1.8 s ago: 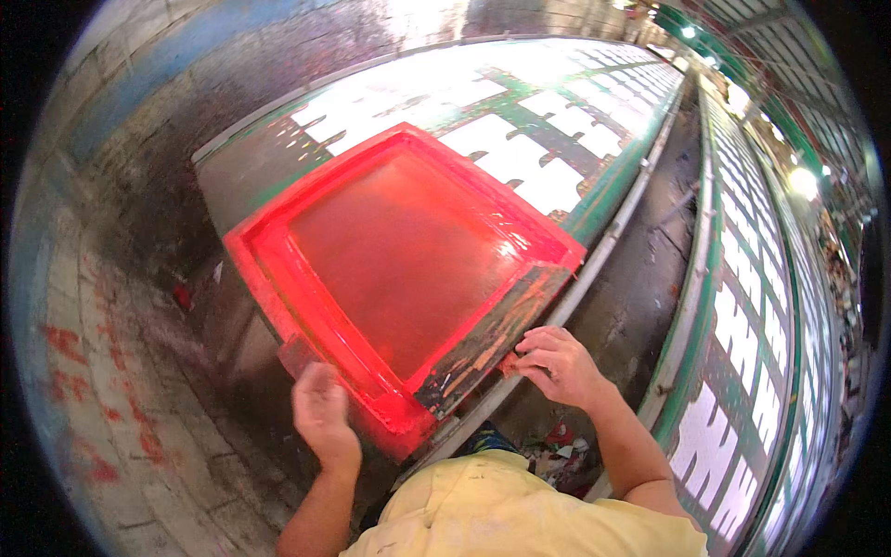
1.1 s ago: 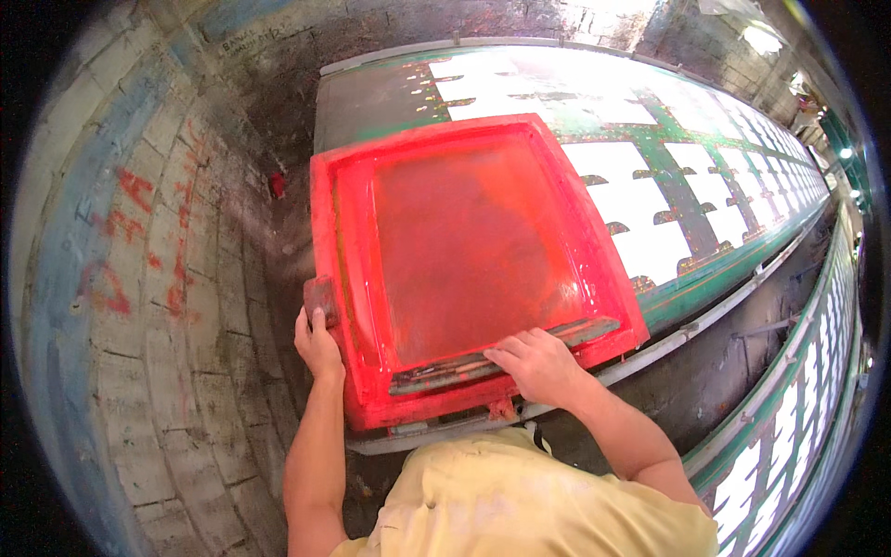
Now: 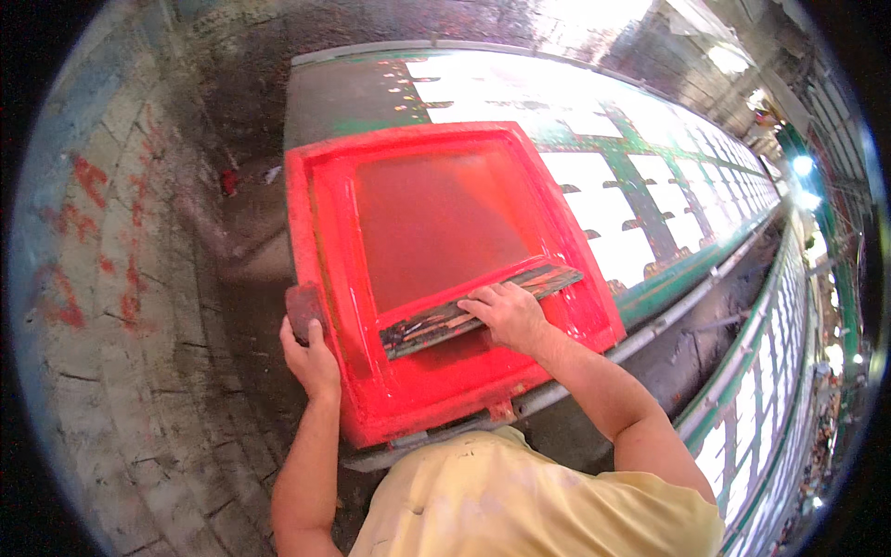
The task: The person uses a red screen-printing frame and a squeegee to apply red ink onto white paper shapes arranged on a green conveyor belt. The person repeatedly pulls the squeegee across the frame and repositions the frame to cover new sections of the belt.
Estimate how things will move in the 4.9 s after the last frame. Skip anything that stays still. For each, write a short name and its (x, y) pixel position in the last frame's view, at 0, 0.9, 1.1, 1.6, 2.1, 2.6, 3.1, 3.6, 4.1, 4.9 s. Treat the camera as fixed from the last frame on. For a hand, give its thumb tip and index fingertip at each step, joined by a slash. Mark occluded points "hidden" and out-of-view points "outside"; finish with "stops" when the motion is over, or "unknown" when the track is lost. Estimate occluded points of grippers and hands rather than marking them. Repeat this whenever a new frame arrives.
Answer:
red screen-printing frame: (445, 267) (437, 250) (436, 245) (441, 251) (448, 268) (456, 265) (444, 256) (457, 258) (477, 249) (582, 213)
ink-stained wooden squeegee: (482, 312) (430, 145) (429, 147) (435, 155) (479, 282) (505, 373) (511, 374) (500, 379) (514, 370) (636, 300)
left hand: (311, 322)/(291, 312) (298, 341)/(285, 334) (296, 340)/(285, 334) (299, 335)/(286, 330) (303, 319)/(291, 314) (299, 313)/(287, 307) (261, 316)/(266, 321) (259, 321)/(269, 322) (261, 310)/(268, 312) (424, 260)/(429, 256)
right hand: (484, 318)/(464, 303) (432, 147)/(418, 141) (433, 149)/(414, 143) (436, 162)/(427, 161) (480, 285)/(464, 281) (493, 394)/(483, 367) (576, 311)/(578, 282) (578, 257)/(578, 239) (597, 243)/(584, 235) (656, 223)/(646, 212)

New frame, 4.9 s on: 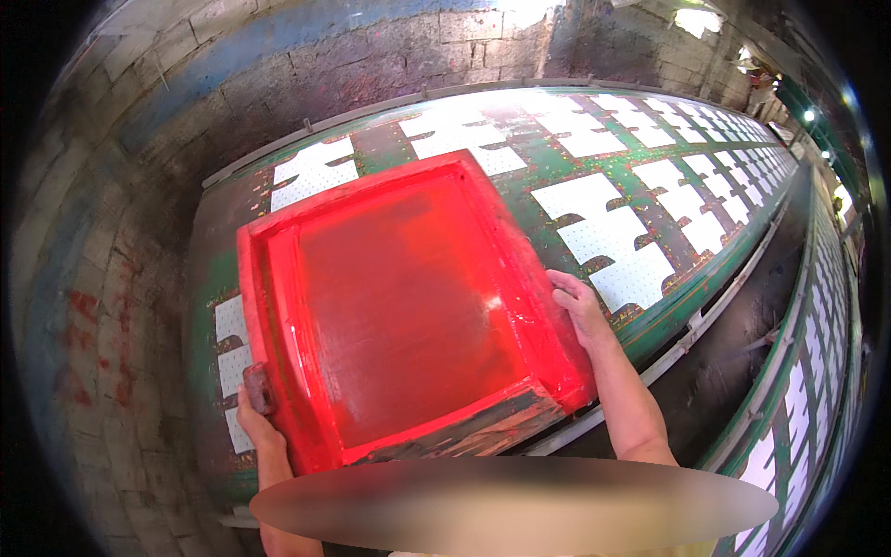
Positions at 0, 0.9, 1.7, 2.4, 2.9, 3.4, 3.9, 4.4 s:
red screen-printing frame: (406, 313) (450, 308) (440, 322) (444, 328) (440, 316) (438, 314) (442, 316) (450, 318)
ink-stained wooden squeegee: (459, 432) (511, 419) (516, 407) (482, 360) (426, 232) (418, 206) (425, 218) (467, 319)
left hand: (240, 385)/(255, 377) (289, 376)/(305, 379) (316, 366)/(314, 367) (315, 374)/(307, 370) (309, 384)/(303, 380) (309, 391)/(302, 390) (307, 386)/(304, 384) (309, 372)/(305, 370)
right hand: (551, 293)/(547, 274) (574, 335)/(573, 306) (524, 415)/(502, 406) (483, 366)/(463, 355) (424, 235)/(414, 231) (420, 209)/(408, 208) (426, 224)/(418, 225) (467, 326)/(455, 324)

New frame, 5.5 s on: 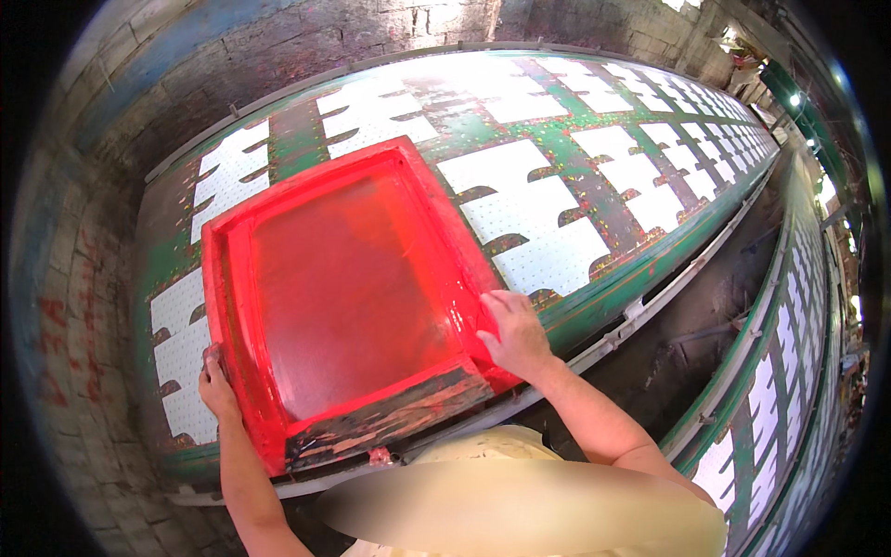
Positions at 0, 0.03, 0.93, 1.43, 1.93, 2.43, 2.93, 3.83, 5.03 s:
red screen-printing frame: (355, 299) (357, 298) (358, 292) (435, 254) (515, 218) (535, 218) (518, 234) (526, 238) (508, 231)
ink-stained wooden squeegee: (390, 418) (390, 418) (395, 412) (495, 354) (582, 310) (595, 307) (589, 308) (579, 296) (494, 126)
left hand: (210, 356)/(218, 362) (209, 355)/(218, 364) (201, 366)/(215, 356) (244, 332)/(257, 324) (351, 303)/(362, 294) (377, 292)/(389, 291) (394, 289)/(393, 299) (416, 278)/(387, 279) (410, 305)/(385, 305)
right hand: (472, 345)/(478, 309) (480, 334)/(491, 296) (498, 312)/(505, 289) (564, 263)/(568, 249) (621, 246)/(622, 232) (631, 241)/(632, 223) (612, 309)/(600, 298) (584, 298)/(569, 289) (488, 136)/(478, 134)

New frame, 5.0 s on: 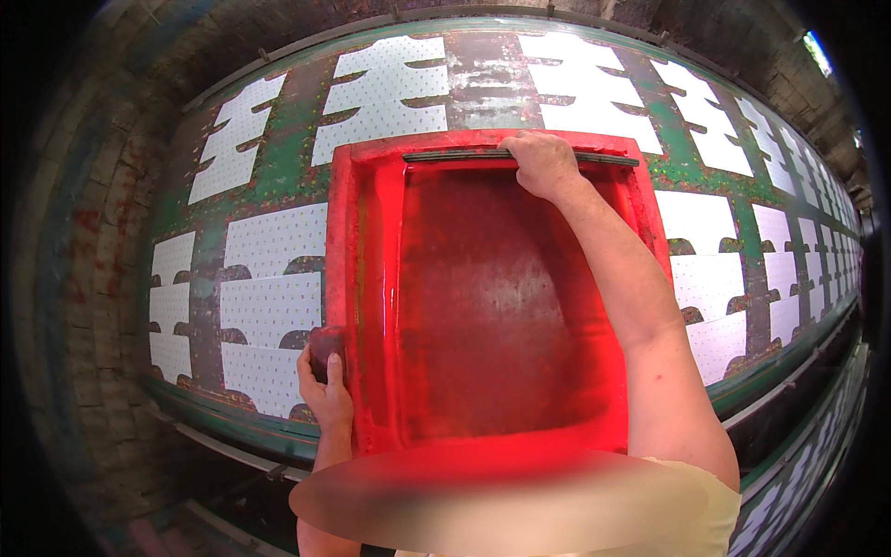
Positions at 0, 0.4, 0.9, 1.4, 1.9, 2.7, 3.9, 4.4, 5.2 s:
red screen-printing frame: (498, 299) (500, 295) (517, 305) (512, 320) (510, 300) (530, 308) (528, 315) (590, 303) (708, 283)
ink-stained wooden squeegee: (521, 155) (524, 169) (531, 312) (527, 440) (525, 457) (518, 437) (520, 443) (599, 421) (703, 401)
left hand: (333, 356)/(314, 343) (329, 352)/(316, 340) (333, 333)/(324, 321) (337, 322)/(328, 310) (323, 320)/(318, 315) (311, 317)/(303, 328) (303, 328)/(322, 324) (332, 322)/(353, 315) (551, 337)/(564, 329)
right hand: (524, 158)/(512, 151) (527, 176)/(515, 170) (530, 322)/(519, 313) (524, 446)/(513, 433) (534, 480)/(526, 461) (654, 415)/(655, 403) (656, 374)/(666, 351) (698, 347)/(706, 327) (755, 335)/(759, 318)

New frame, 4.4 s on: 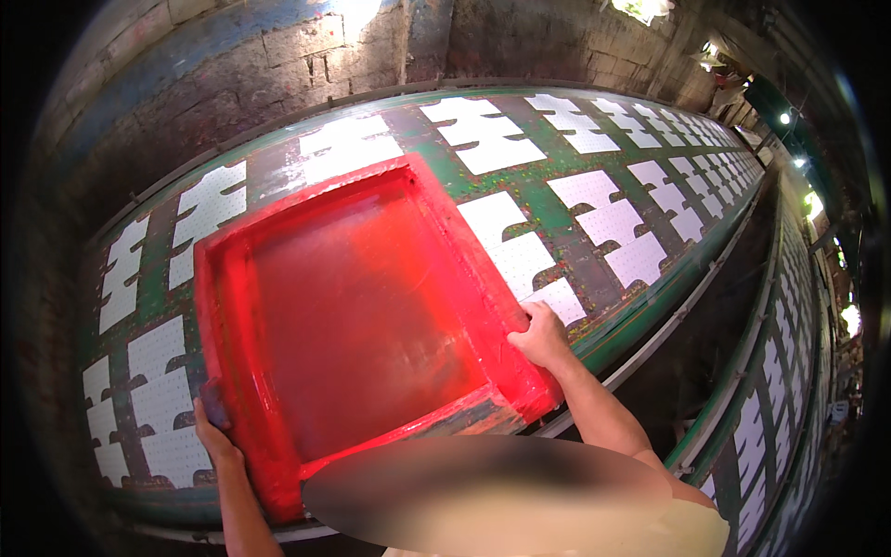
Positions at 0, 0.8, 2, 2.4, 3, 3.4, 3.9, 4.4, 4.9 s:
red screen-printing frame: (365, 334) (497, 273) (499, 290) (496, 297) (490, 290) (484, 288) (480, 287) (491, 292) (499, 296)
ink-stained wooden squeegee: (425, 432) (554, 377) (565, 366) (563, 377) (487, 249) (455, 198) (457, 194) (492, 250) (553, 360)
left hand: (196, 399)/(212, 393) (330, 369)/(345, 361) (379, 344)/(359, 344) (382, 342)/(362, 341) (373, 358)/(357, 357) (370, 364)/(353, 366) (369, 368)/(354, 369) (362, 356)/(351, 359) (362, 344)/(351, 346)
right hand: (513, 333)/(518, 312) (607, 292)/(606, 275) (569, 371)/(552, 370) (563, 381)/(547, 375) (487, 253)/(472, 251) (453, 200)/(442, 198) (457, 193)/(446, 193) (494, 254)/(485, 255) (550, 365)/(539, 363)

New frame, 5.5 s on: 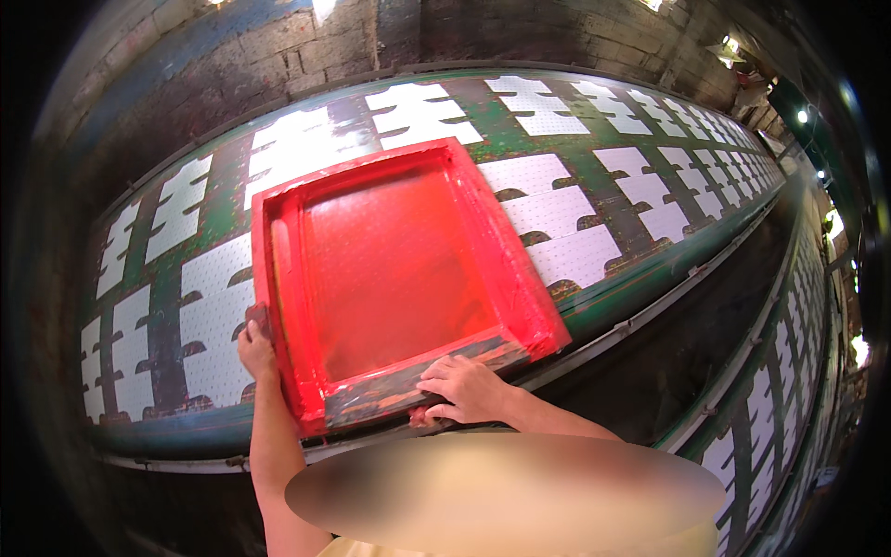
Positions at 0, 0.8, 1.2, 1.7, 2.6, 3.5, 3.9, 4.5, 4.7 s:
red screen-printing frame: (398, 278) (395, 274) (401, 268) (466, 241) (551, 219) (546, 223) (550, 234) (545, 239) (543, 234)
ink-stained wooden squeegee: (426, 384) (423, 378) (427, 375) (504, 343) (595, 310) (601, 295) (608, 303) (561, 231) (538, 194)
left hand: (251, 320)/(256, 327) (242, 324)/(260, 341) (239, 325)/(255, 328) (286, 300)/(301, 297) (417, 269)/(424, 271) (438, 261)/(437, 282) (443, 259)/(431, 268) (440, 270)/(428, 275) (439, 274)/(431, 280)
right hand: (432, 409)/(426, 378) (523, 301)/(535, 279) (531, 293)/(539, 274) (582, 263)/(588, 247) (640, 250)/(639, 235) (606, 298)/(592, 293) (612, 307)/(598, 299) (563, 234)/(548, 228) (540, 196)/(526, 192)

